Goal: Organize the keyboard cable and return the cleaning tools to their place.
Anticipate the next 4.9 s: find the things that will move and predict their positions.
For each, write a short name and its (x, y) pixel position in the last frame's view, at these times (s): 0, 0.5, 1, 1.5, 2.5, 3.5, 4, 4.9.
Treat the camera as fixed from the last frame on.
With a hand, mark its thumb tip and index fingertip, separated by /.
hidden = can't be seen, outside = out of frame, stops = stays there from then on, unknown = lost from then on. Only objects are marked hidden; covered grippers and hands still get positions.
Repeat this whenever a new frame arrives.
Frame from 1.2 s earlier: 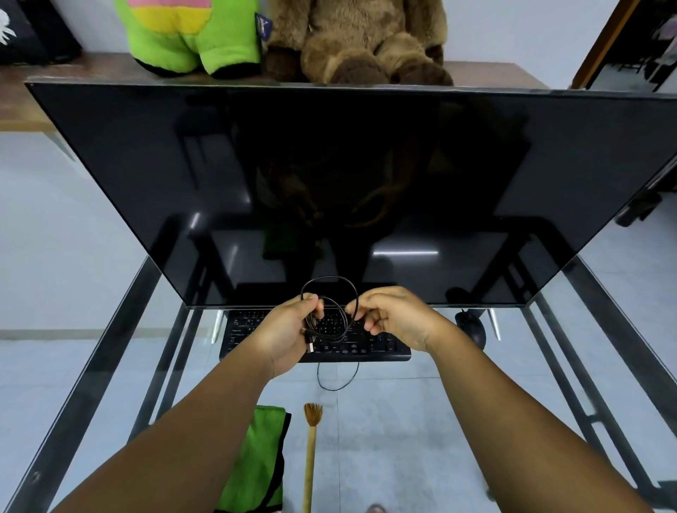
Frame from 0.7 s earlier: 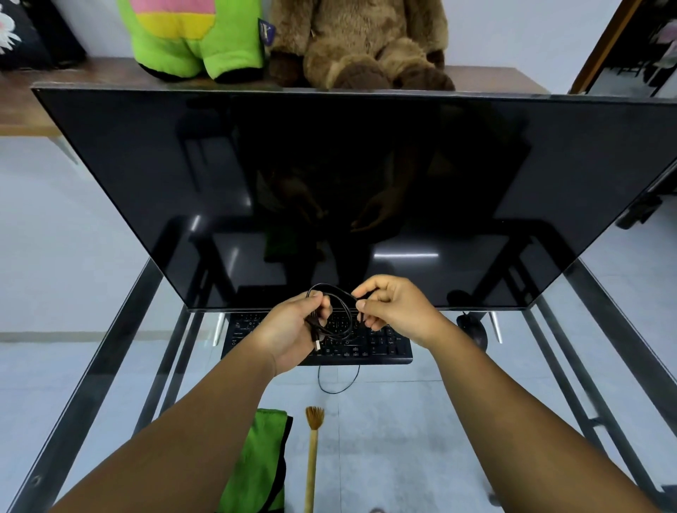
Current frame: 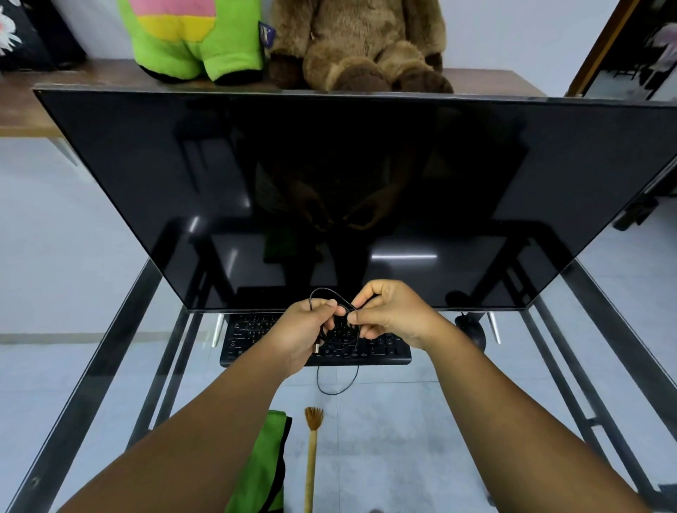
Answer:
coiled black cable: (332, 313) (340, 306) (348, 304) (354, 313) (439, 335) (434, 331) (422, 338) (422, 338)
green cloth with black trim: (262, 465) (262, 465) (262, 465) (262, 465) (262, 465) (262, 465) (262, 465) (245, 435)
small wooden brush: (312, 461) (312, 461) (312, 461) (312, 461) (312, 461) (312, 461) (309, 460) (305, 397)
left hand: (333, 302)/(345, 313) (324, 294)/(330, 294) (327, 317)/(341, 302) (345, 323)/(347, 317) (399, 339)/(395, 325) (347, 344)/(333, 320) (253, 394)/(225, 376) (257, 396)/(242, 400)
right hand: (347, 320)/(353, 308) (355, 309)/(363, 299) (361, 308)/(369, 301) (370, 314)/(376, 307) (449, 347)/(452, 336) (445, 332)/(450, 342) (314, 401)/(333, 419) (298, 379)/(314, 383)

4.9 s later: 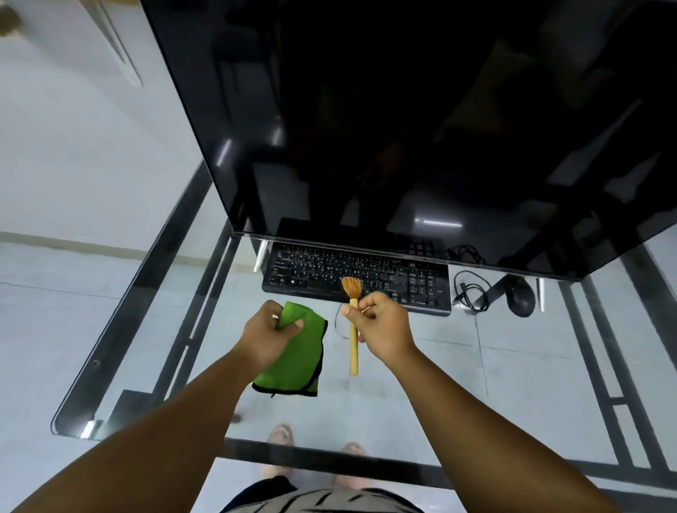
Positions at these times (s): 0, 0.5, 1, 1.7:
green cloth with black trim: (293, 351) (163, 165) outside outside
small wooden brush: (353, 326) (274, 149) outside outside
left hand: (301, 320)/(286, 321) (182, 125)/(163, 104) outside outside
right hand: (344, 310)/(359, 316) (277, 141)/(291, 140) outside outside

